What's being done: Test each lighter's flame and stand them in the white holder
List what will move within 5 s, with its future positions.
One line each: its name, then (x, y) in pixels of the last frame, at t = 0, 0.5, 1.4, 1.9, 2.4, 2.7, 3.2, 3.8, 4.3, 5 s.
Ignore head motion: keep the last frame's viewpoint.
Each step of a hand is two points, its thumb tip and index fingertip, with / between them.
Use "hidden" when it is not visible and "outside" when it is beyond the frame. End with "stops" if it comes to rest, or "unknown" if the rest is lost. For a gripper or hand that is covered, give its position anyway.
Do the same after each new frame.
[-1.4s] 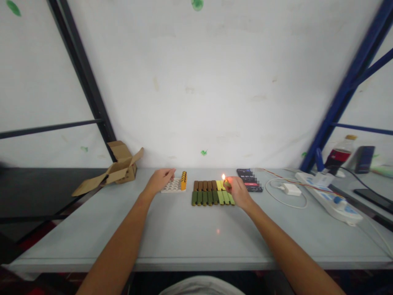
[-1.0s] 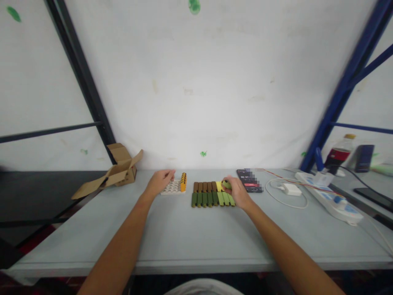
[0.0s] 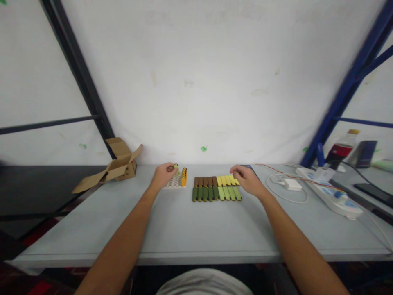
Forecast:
light green lighter: (238, 193) (238, 193) (242, 199) (247, 205) (246, 203) (241, 168) (247, 168) (241, 171) (242, 171) (222, 178)
left hand: (179, 169)/(176, 170) (184, 172)/(181, 173) (182, 173)/(181, 176) (180, 178)/(183, 174) (180, 178)/(183, 173) (180, 178)/(183, 173) (180, 179)/(184, 173) (179, 179)/(184, 173) (180, 178)/(184, 173) (194, 170)/(196, 167)
right hand: (234, 173)/(230, 175) (242, 185)/(238, 186) (248, 205)/(237, 200) (244, 193)/(242, 197) (246, 205)/(248, 208) (238, 163)/(238, 171) (247, 157)/(245, 166) (240, 162)/(241, 167) (241, 166)/(243, 165) (220, 184)/(224, 173)

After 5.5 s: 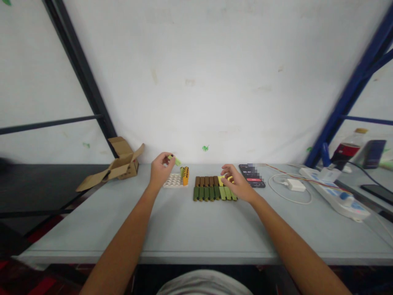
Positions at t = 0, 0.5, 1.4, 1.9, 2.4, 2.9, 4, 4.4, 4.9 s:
light green lighter: (176, 161) (179, 172) stops
light green lighter: (233, 195) (233, 195) (233, 193) (237, 195) (238, 176) (245, 171) (234, 176) (215, 183) (173, 168)
left hand: (175, 159)/(175, 158) (182, 172)/(180, 171) (183, 175)/(180, 172) (177, 171)/(175, 166) (176, 169)/(173, 168) (177, 170)/(176, 171) (179, 163)/(178, 163) (216, 185)/(214, 185) (174, 166)/(171, 168)
right hand: (221, 180)/(222, 170) (228, 180)/(227, 180) (245, 197)/(232, 195) (243, 203)/(233, 197) (235, 173)/(234, 177) (244, 163)/(245, 166) (231, 169)/(235, 170) (212, 195)/(214, 181) (226, 177)/(224, 175)

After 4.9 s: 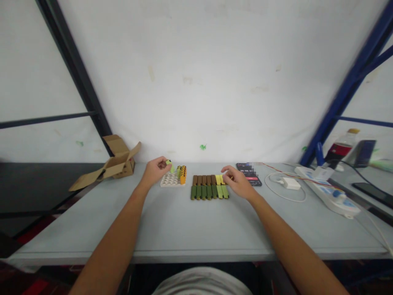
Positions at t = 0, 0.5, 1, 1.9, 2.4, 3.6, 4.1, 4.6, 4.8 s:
light green lighter: (171, 166) (178, 172) stops
light green lighter: (225, 192) (225, 192) (225, 192) (232, 173) (227, 178) (227, 180) (223, 177) (195, 172) (175, 167)
left hand: (172, 165)/(169, 166) (181, 173)/(176, 175) (182, 176)/(176, 179) (172, 170)/(171, 173) (173, 171)/(172, 174) (174, 171)/(173, 174) (182, 165)/(182, 167) (196, 172)/(194, 171) (177, 164)/(174, 165)
right hand: (224, 176)/(222, 174) (224, 175)/(224, 177) (230, 186)/(223, 184) (230, 170)/(229, 176) (226, 169)/(226, 182) (228, 174)/(228, 186) (221, 180)/(224, 171) (213, 191)/(211, 172) (221, 181)/(218, 178)

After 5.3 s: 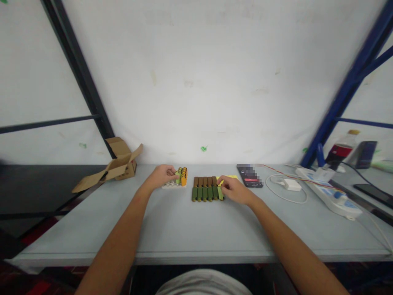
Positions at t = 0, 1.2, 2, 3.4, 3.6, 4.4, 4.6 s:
light green lighter: (220, 193) (220, 192) (227, 184) (231, 178) (231, 178) (204, 182) (182, 168)
left hand: (181, 177)/(176, 178) (181, 180)/(178, 175) (170, 168)/(172, 167) (174, 170)/(175, 170) (173, 170)/(175, 170) (204, 182)/(202, 179) (184, 167)/(180, 164)
right hand: (223, 189)/(218, 187) (227, 190)/(219, 187) (227, 188)/(225, 188) (228, 171)/(229, 181) (229, 169)/(232, 182) (204, 199)/(208, 181) (216, 183)/(222, 169)

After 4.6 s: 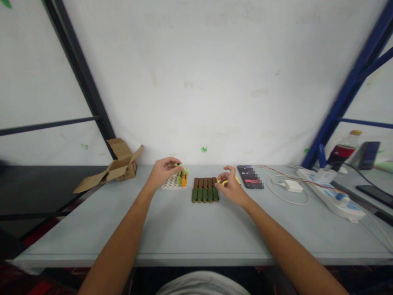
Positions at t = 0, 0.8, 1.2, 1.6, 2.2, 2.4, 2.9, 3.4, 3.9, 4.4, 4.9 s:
light green lighter: (182, 170) (177, 179) (178, 181) stops
dark green lighter: (216, 194) (216, 194) (216, 195) (218, 196) (221, 197) (220, 191) (229, 177) (231, 180) (230, 179) (212, 186) (167, 169)
left hand: (184, 168)/(180, 165) (181, 182)/(176, 177) (183, 184)/(177, 180) (182, 183)/(176, 177) (171, 167)/(167, 162) (175, 172)/(173, 170) (176, 172)/(175, 174) (176, 173)/(176, 176) (173, 168)/(173, 169) (216, 191)/(216, 188) (169, 167)/(168, 168)
right hand: (216, 185)/(222, 171) (221, 186)/(220, 185) (226, 196)/(214, 194) (223, 199)/(215, 195) (223, 200)/(217, 197) (221, 189)/(220, 191) (227, 170)/(226, 180) (226, 174)/(230, 185) (227, 178)/(226, 180) (211, 198)/(212, 183) (220, 191)/(214, 188)

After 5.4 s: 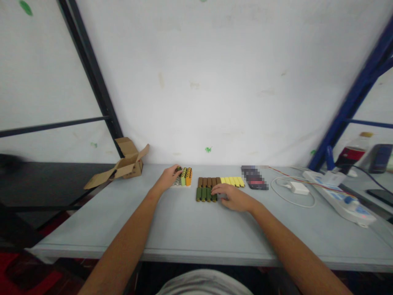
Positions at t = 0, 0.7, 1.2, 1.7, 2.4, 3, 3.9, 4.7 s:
dark green lighter: (214, 195) (219, 195) (236, 174) (239, 177) (233, 179) (230, 182) (173, 169) (179, 174)
left hand: (182, 171)/(183, 172) (184, 173)/(183, 174) (182, 174)/(182, 175) (183, 176)/(184, 175) (181, 176)/(184, 175) (175, 160)/(178, 159) (176, 169)/(173, 168) (183, 177)/(180, 174)
right hand: (224, 200)/(211, 196) (220, 199)/(215, 196) (228, 172)/(230, 181) (237, 166)/(238, 180) (231, 176)/(229, 178) (230, 172)/(228, 175) (214, 190)/(219, 195) (214, 199)/(205, 199)

